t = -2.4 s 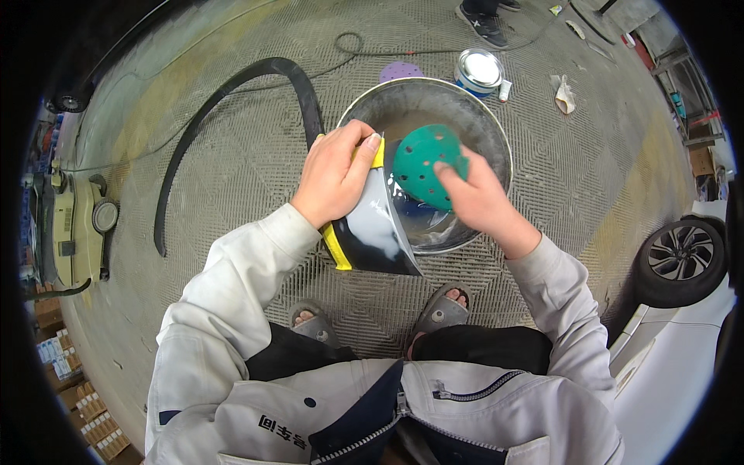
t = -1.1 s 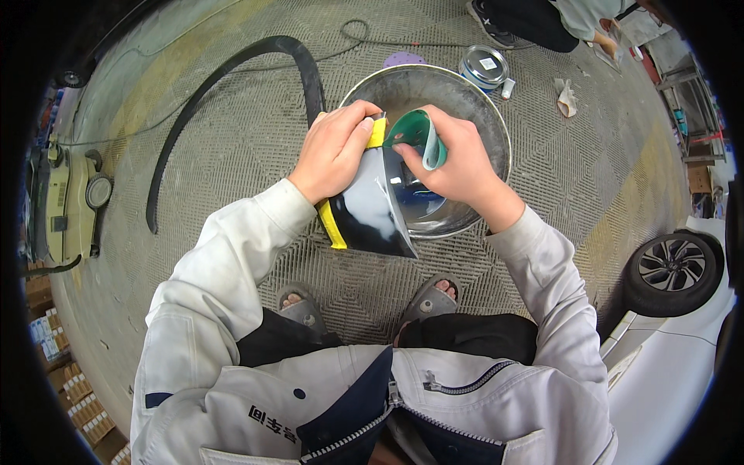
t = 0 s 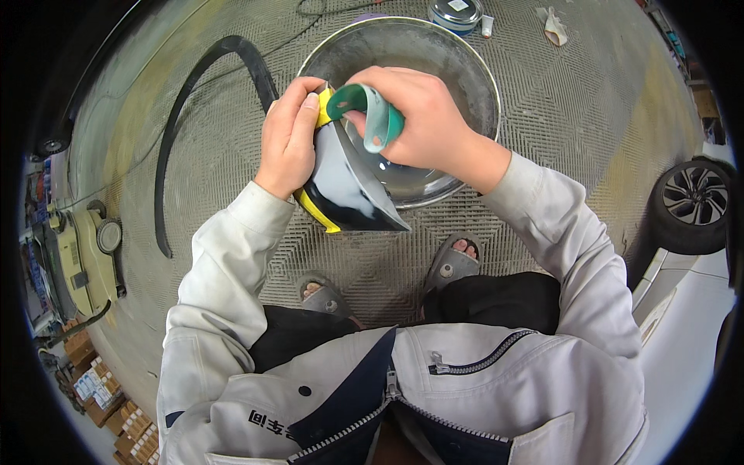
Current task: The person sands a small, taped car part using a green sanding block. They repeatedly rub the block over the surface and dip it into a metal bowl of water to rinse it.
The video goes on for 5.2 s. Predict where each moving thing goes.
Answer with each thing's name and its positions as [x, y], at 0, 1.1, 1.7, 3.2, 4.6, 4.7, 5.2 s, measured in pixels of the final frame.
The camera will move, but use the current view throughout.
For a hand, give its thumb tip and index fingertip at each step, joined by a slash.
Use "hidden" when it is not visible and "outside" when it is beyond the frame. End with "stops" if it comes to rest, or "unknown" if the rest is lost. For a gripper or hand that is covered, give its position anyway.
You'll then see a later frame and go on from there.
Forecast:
green perforated sanding disc: [369, 114] [358, 110] [376, 114] [376, 130] [359, 105] [359, 106] [367, 99]
left hand: [314, 99]/[325, 89] [308, 97]/[322, 87] [320, 98]/[329, 90] [316, 102]/[325, 93] [295, 98]/[319, 83] [296, 101]/[313, 79] [308, 87]/[326, 82]
right hand: [356, 120]/[352, 99] [352, 120]/[341, 89] [355, 121]/[353, 98] [359, 128]/[354, 105] [361, 113]/[338, 73] [352, 111]/[329, 71] [356, 107]/[354, 76]

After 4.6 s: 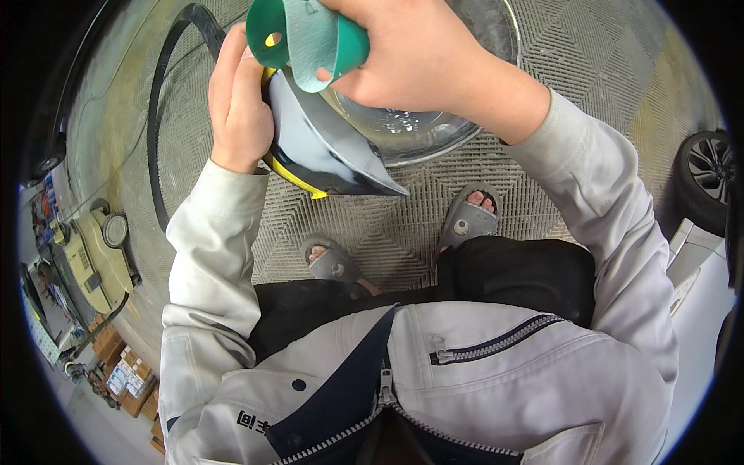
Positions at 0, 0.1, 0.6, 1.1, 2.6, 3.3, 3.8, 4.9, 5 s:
green perforated sanding disc: [307, 40] [307, 41] [324, 32] [351, 37] [328, 51] [324, 61] [328, 56] stops
left hand: [249, 51]/[278, 29] [252, 55]/[274, 26] [257, 35]/[283, 25] [258, 43]/[278, 31] stops
right hand: [313, 49]/[268, 5] [300, 49]/[254, 6] [313, 44]/[299, 6] [329, 66]/[317, 37] [320, 62]/[302, 17] [310, 69]/[290, 26] [316, 68]/[293, 21] [319, 66]/[301, 26] [321, 66]/[302, 26]

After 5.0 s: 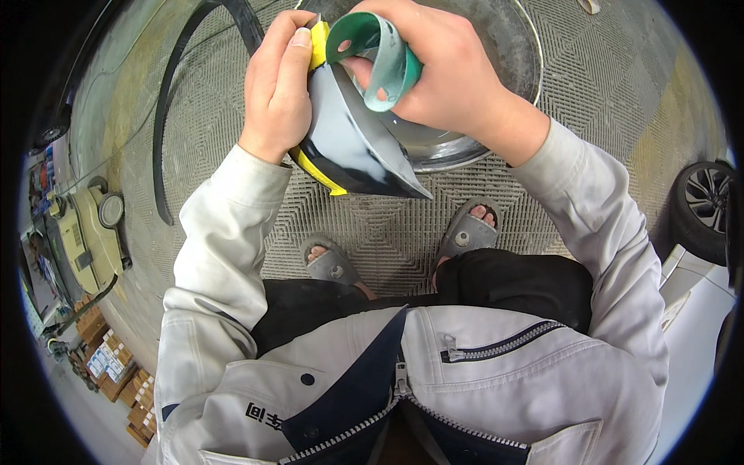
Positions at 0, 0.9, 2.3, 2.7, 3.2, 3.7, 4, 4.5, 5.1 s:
green perforated sanding disc: [377, 57] [387, 71] [381, 59] [375, 66] [384, 50] [388, 64] [383, 68] [381, 58] [382, 75]
right hand: [366, 66]/[358, 25] [368, 70]/[355, 37] [377, 58]/[362, 31] [386, 75]/[355, 42] [389, 62]/[371, 21] [366, 65]/[358, 24] [364, 62]/[354, 22] [374, 63]/[362, 29] [369, 73]/[357, 38]

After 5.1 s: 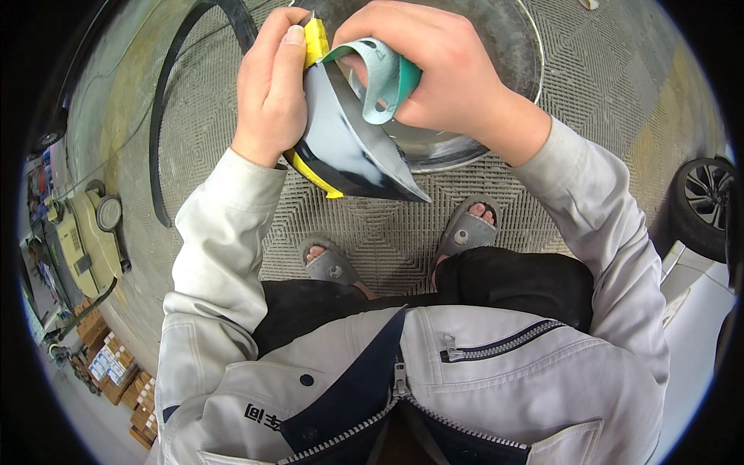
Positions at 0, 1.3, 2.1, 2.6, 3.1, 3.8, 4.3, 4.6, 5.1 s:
green perforated sanding disc: [377, 76] [379, 52] [378, 62] [382, 55] [378, 59] [373, 55] [388, 64] [380, 57] [383, 49]
right hand: [363, 74]/[350, 38] [367, 64]/[353, 17] [363, 63]/[355, 24] [365, 64]/[356, 19] [361, 66]/[352, 24] [367, 57]/[358, 25] [361, 70]/[346, 25] [362, 66]/[351, 14] [360, 63]/[349, 18]

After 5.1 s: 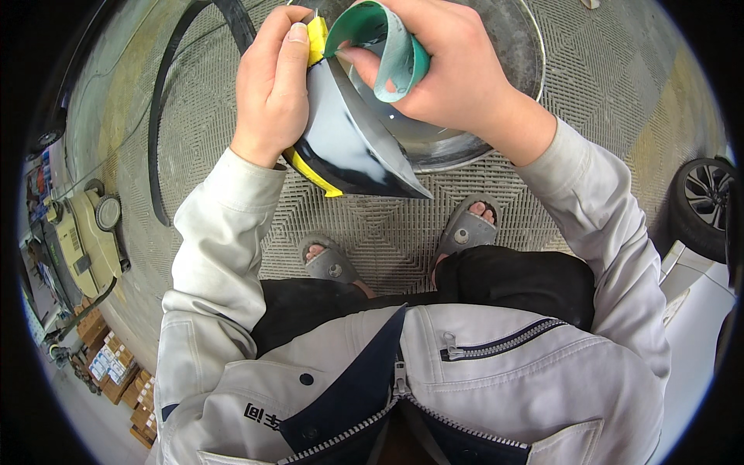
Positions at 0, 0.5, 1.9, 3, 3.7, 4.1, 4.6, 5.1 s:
green perforated sanding disc: [385, 48] [385, 64] [372, 59] [372, 78] [370, 71] [367, 63] [377, 65] [379, 55]
right hand: [361, 61]/[350, 15] [370, 66]/[357, 29] [382, 66]/[362, 34] [371, 65]/[351, 25] [371, 67]/[350, 25] [376, 68]/[349, 23] [377, 73]/[346, 34] [378, 70]/[361, 38]

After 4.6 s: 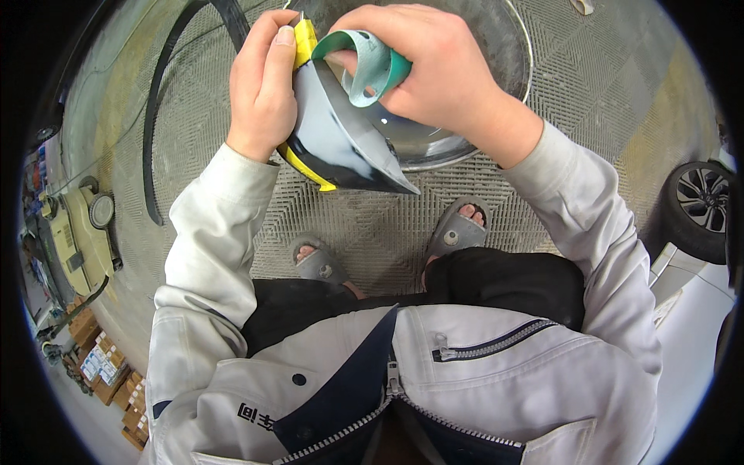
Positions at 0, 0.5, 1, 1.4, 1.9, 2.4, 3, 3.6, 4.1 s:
green perforated sanding disc: [367, 65] [370, 57] [415, 3] [430, 74] [450, 76] [478, 79] [425, 40] [441, 31] [419, 55]
black car trim part with yellow tape: [336, 134] [336, 136] [331, 132] [336, 131] [349, 131] [349, 122] [350, 132] [338, 123] [325, 137]
left hand: [281, 36]/[301, 23] [295, 33]/[311, 24] [358, 86]/[335, 5] [355, 50]/[346, 7] [341, 27]/[355, 1] [343, 24]/outside [366, 52]/outside [361, 150]/[313, 47] [351, 202]/[355, 121]
right hand: [367, 73]/[339, 36] [370, 72]/[354, 40] [410, 24]/outside [390, 69]/[377, 67] [416, 85]/[403, 87] [441, 76]/[427, 66] [451, 61]/[382, 19] [432, 59]/outside [365, 79]/[382, 16]

